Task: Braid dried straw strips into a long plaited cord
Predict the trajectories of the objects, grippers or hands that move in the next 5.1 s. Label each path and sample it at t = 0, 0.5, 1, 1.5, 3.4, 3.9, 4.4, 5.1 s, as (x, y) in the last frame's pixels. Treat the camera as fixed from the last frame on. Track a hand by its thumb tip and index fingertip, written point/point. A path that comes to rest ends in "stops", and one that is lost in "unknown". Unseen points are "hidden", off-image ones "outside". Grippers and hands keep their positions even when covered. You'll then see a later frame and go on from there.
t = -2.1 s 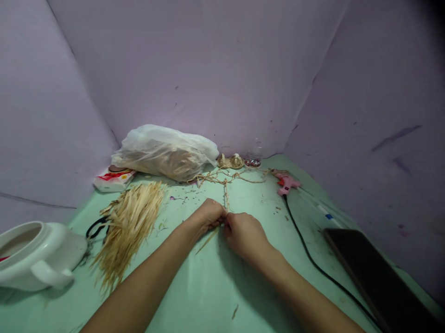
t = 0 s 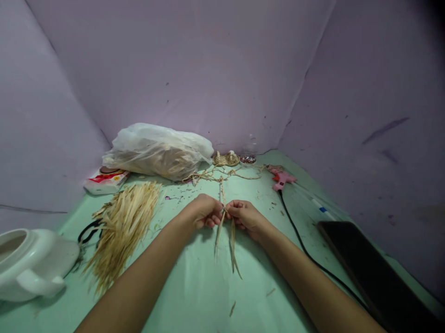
dried straw strip: hidden hidden hidden hidden hidden hidden (134, 182) (198, 229)
left hand: (221, 210)/(225, 211) (223, 217)/(220, 216) (223, 215)/(219, 213) (224, 217)/(223, 216) (136, 191)/(134, 187) (141, 191)/(141, 190) (141, 171)/(141, 172) (216, 215)/(217, 215)

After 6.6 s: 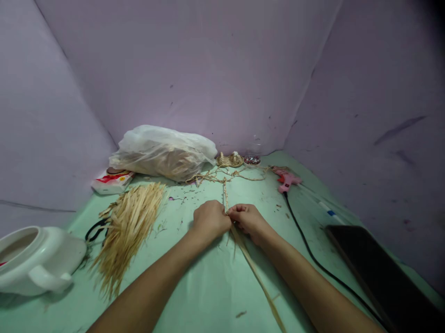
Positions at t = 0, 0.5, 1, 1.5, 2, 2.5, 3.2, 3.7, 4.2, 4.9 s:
dried straw strip: (256, 273) (260, 276) (261, 276) (262, 276) (261, 282) (276, 274) (268, 278) (258, 281) (245, 280) hidden
left hand: (224, 220)/(222, 223) (230, 218)/(233, 217) (231, 216)/(231, 219) (231, 215)/(231, 217) (231, 217)/(226, 215) (231, 218)/(230, 219) (224, 220)/(225, 222) unknown
right hand: (228, 215)/(229, 216) (230, 212)/(231, 214) (230, 211)/(234, 217) (230, 211)/(233, 217) (235, 218)/(234, 222) (239, 227)/(241, 234) (232, 217)/(232, 218) (234, 218)/(233, 218) (232, 217)/(232, 218) (234, 219)/(233, 223)

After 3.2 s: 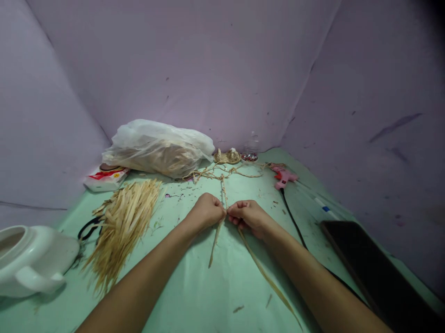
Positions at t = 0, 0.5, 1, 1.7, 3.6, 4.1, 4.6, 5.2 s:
dried straw strip: (265, 274) (255, 277) (243, 276) hidden (203, 286) (223, 275) (207, 276) (208, 278)
right hand: (229, 214)/(230, 215) (232, 215)/(231, 215) (230, 214)/(230, 214) (231, 216)/(231, 219) (229, 219)/(227, 218) (225, 214)/(226, 216) (229, 216)/(228, 218) (226, 229)/(224, 235)

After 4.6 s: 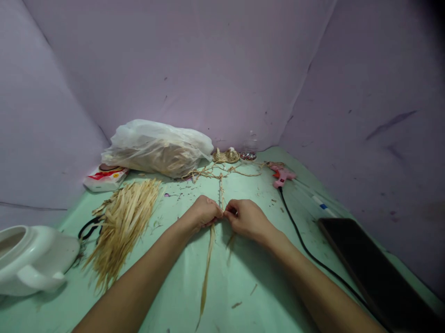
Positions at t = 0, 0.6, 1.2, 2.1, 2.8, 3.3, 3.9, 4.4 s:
dried straw strip: (207, 273) (208, 275) (206, 275) (192, 271) (187, 254) (218, 280) (242, 278) (254, 280)
left hand: (221, 217)/(220, 217) (221, 219)/(219, 220) (220, 219)/(220, 219) (222, 219)/(223, 220) (219, 222)/(217, 225) unknown
right hand: (228, 214)/(227, 217) (224, 227)/(223, 233) (224, 214)/(221, 215) (227, 221)/(224, 218) (223, 216)/(226, 217) (225, 216)/(226, 217) (224, 216)/(224, 217) (229, 218)/(228, 222)

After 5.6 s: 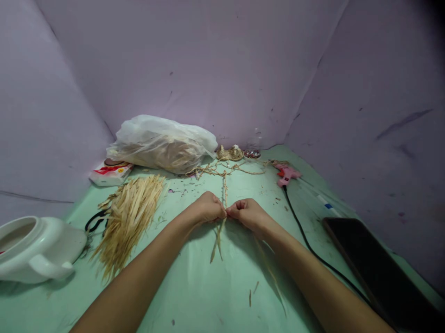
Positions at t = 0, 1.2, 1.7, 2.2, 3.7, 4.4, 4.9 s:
dried straw strip: (268, 266) (261, 263) (260, 261) (260, 259) (265, 266) stops
dried straw strip: hidden hidden hidden hidden (236, 271) (248, 273) (253, 250)
left hand: (222, 217)/(224, 218) (145, 184)/(144, 183) (141, 187)/(144, 186) (137, 186)/(136, 185) (224, 224)/(224, 227) (228, 224)/(225, 225) (221, 216)/(221, 220)

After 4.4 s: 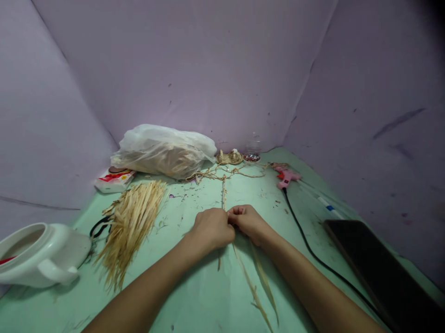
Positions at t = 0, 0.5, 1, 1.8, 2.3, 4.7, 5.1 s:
dried straw strip: (262, 273) (260, 272) (262, 272) (266, 254) (266, 253) (210, 264) (208, 265)
dried straw strip: (248, 277) (252, 254) (255, 258) (257, 260) (256, 261) (263, 259) (265, 257)
left hand: (226, 228)/(224, 229) (220, 220)/(220, 224) (236, 236)/(236, 235) (227, 217)/(224, 219) (229, 218)/(221, 216) (227, 219)/(226, 219) (228, 219)/(225, 219)
right hand: (227, 219)/(227, 222) (225, 215)/(228, 221) (228, 217)/(228, 218) (227, 214)/(232, 220) (227, 217)/(228, 217) (234, 207)/(226, 206) (232, 217)/(231, 225)

